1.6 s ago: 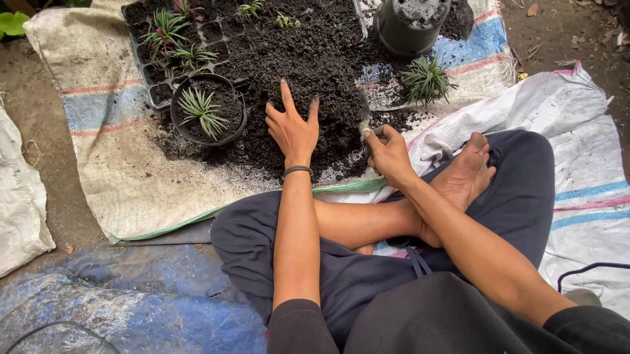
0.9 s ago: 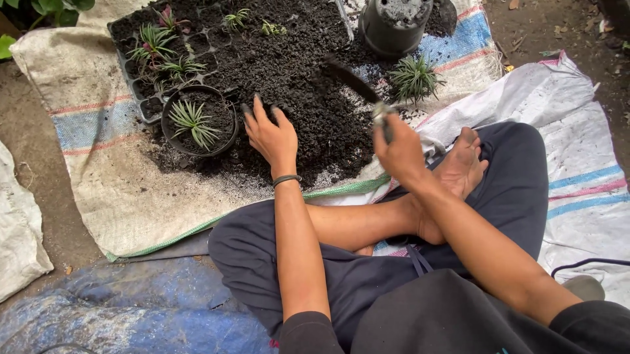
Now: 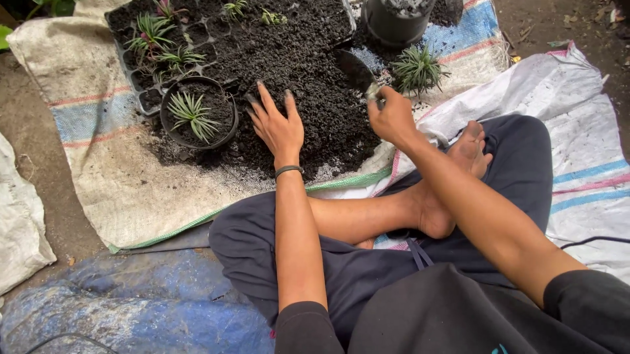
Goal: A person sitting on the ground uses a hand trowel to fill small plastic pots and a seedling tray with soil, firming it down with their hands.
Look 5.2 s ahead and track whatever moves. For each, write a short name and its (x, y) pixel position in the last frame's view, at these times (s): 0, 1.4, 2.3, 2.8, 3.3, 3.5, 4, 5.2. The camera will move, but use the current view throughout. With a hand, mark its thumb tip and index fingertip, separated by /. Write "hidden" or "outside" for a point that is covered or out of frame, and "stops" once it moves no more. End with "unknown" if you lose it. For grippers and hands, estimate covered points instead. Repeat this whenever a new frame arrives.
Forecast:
metal hand trowel: (364, 82) (354, 115) (328, 155) (325, 157) (322, 139) (325, 131) (374, 134) (315, 109)
left hand: (287, 91)/(257, 82) (259, 114)/(239, 111) (253, 106)/(248, 107) (253, 105)/(248, 107) (255, 106)/(250, 106) (253, 104)/(247, 102) (274, 103)/(252, 88) (272, 112)/(245, 102)
right hand: (369, 101)/(370, 103) (373, 143)/(376, 135) (357, 160)/(360, 156) (354, 167)/(353, 161) (348, 149)/(351, 146) (349, 144)/(351, 141) (372, 155)/(376, 156) (329, 137)/(333, 128)

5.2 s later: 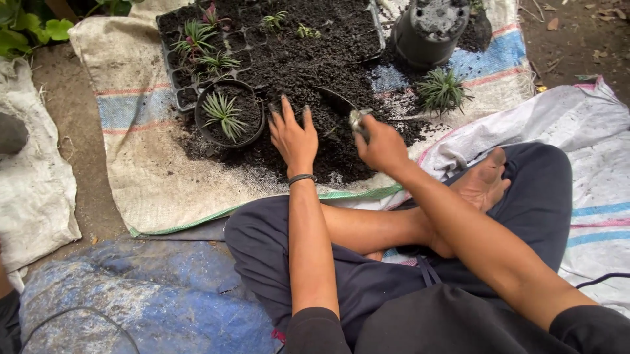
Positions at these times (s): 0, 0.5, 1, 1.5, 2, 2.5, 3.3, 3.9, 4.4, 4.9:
metal hand trowel: (346, 108) (380, 114) (368, 122) (356, 71) (398, 105) (370, 125) (360, 126) (344, 66) (379, 98) (391, 95)
left hand: (306, 106)/(281, 95) (326, 101)/(287, 91) (308, 107)/(294, 96) (317, 114)/(288, 85) (304, 114)/(278, 102) (331, 102)/(286, 94) (322, 97)/(291, 85) (309, 126)/(286, 95) (323, 103)/(302, 83) (325, 102)/(308, 82)
right hand: (357, 137)/(362, 129) (384, 132)/(385, 135) (378, 141)/(379, 141) (364, 101)/(369, 96) (403, 133)/(408, 129) (375, 139)/(375, 143) (366, 139)/(368, 145) (355, 95)/(358, 91) (393, 128)/(399, 120) (415, 117)/(410, 108)

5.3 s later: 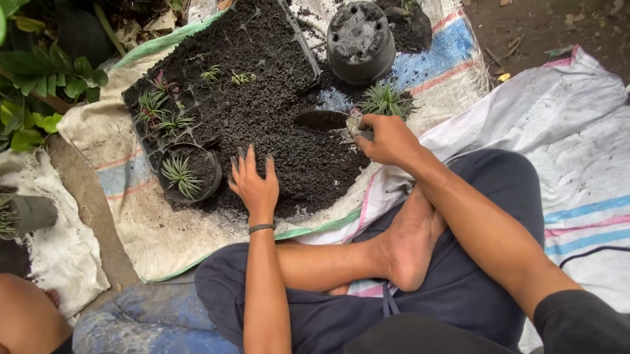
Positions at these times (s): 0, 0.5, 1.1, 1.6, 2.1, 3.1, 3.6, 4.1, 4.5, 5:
metal hand trowel: (338, 121) (360, 137) (360, 137) (360, 137) (360, 137) (371, 85) (377, 79) (395, 53) (360, 97) (387, 107)
black plastic pot: (360, 43) (360, 43) (356, 55) (338, 98) (328, 140) (310, 136) (307, 105) (306, 118) (308, 112) (302, 113)
left hand: (270, 156)/(252, 145) (347, 97)/(322, 77) (367, 76)/(338, 18) (343, 142)/(283, 110) (340, 181)/(324, 165) (326, 175)/(309, 175) (329, 140)/(311, 142) (328, 153)/(310, 156) (332, 148)/(314, 150) (327, 145)/(308, 149)
right hand: (360, 139)/(360, 130) (367, 100)/(371, 94) (386, 51)/(381, 51) (352, 125)/(338, 116) (344, 181)/(336, 161) (401, 114)/(411, 102) (397, 102)/(397, 89) (408, 84)/(410, 70) (375, 121)/(375, 109) (418, 135)/(420, 123)

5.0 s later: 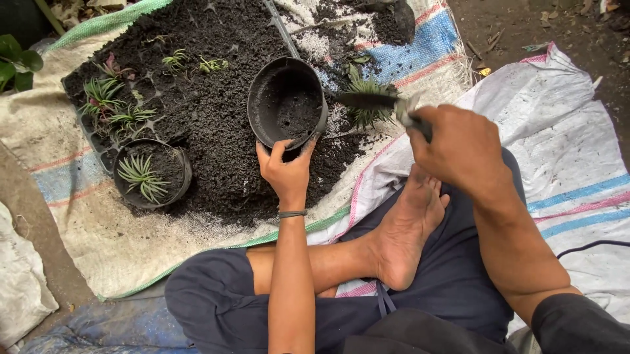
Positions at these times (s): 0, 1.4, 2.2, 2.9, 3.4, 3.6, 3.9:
metal hand trowel: (384, 103) (368, 91) (367, 100) (390, 100) (380, 132) (360, 152) (357, 166)
black plastic pot: (287, 103) (274, 97) (279, 95) (280, 92) (286, 92) (286, 92) (294, 88)
unpotted spiky green plant: (369, 101) (369, 101) (369, 101) (397, 90) (390, 110) stops
left hand: (314, 139)/(294, 143) (304, 130)/(282, 139) (315, 128)/(291, 136) (320, 131)/(292, 134) (322, 133)/(297, 134) (320, 132)/(294, 133) (326, 133)/(302, 132)
right hand: (416, 135)/(416, 121) (385, 123)/(389, 113) (374, 130)/(375, 122) (399, 127)/(402, 120) (387, 160)/(398, 154) (377, 176)/(389, 167) (370, 190)/(381, 180)

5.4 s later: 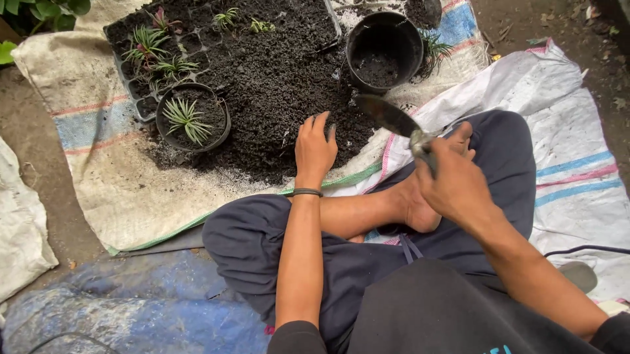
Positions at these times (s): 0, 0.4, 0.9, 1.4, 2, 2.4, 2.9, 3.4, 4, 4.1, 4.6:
metal hand trowel: (404, 126) (365, 121) (364, 109) (350, 101) (330, 125) (351, 118) (346, 107) (340, 125) (328, 126) (327, 124) (331, 99)
left hand: (332, 126)/(326, 112) (297, 116)/(291, 103) (286, 116)/(275, 99) (290, 117)/(275, 99) (302, 121)/(292, 102) (294, 115)/(283, 96) (292, 116)/(280, 98) (293, 118)/(270, 98) (293, 121)/(276, 101) (291, 121)/(276, 102) (282, 110)/(266, 94)
right hand: (419, 164)/(429, 153) (365, 153)/(370, 148) (369, 144)/(371, 139) (356, 130)/(359, 126) (341, 136)/(345, 134) (371, 130)/(372, 130) (374, 128)/(379, 126) (354, 144)/(355, 141) (338, 143)/(347, 133) (335, 140)/(341, 133) (358, 124)/(355, 125)

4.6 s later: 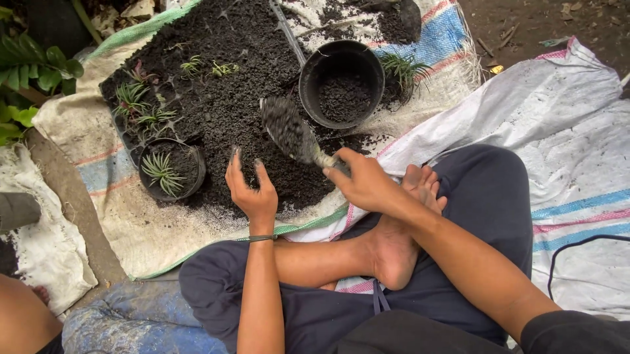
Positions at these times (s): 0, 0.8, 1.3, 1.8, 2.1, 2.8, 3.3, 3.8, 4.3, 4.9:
metal hand trowel: (303, 144) (316, 108) (292, 132) (296, 127) (296, 126) (299, 118) (306, 136) (304, 149) (300, 159) (353, 100)
left hand: (254, 162)/(237, 149) (285, 150)/(267, 136) (296, 151)/(285, 137) (311, 157)/(312, 152) (308, 161)/(311, 156) (316, 174)/(323, 166) (303, 192)/(300, 195) (276, 161)/(251, 144) (298, 167)/(269, 139) (325, 110)/(319, 112)
right hand: (331, 170)/(336, 163) (344, 135)/(344, 134) (324, 144)/(323, 152) (324, 145)/(325, 145) (323, 146)/(325, 143) (329, 142)/(328, 139) (330, 159)/(334, 143) (326, 169)/(325, 156) (323, 172)/(322, 163) (382, 124)/(381, 119)

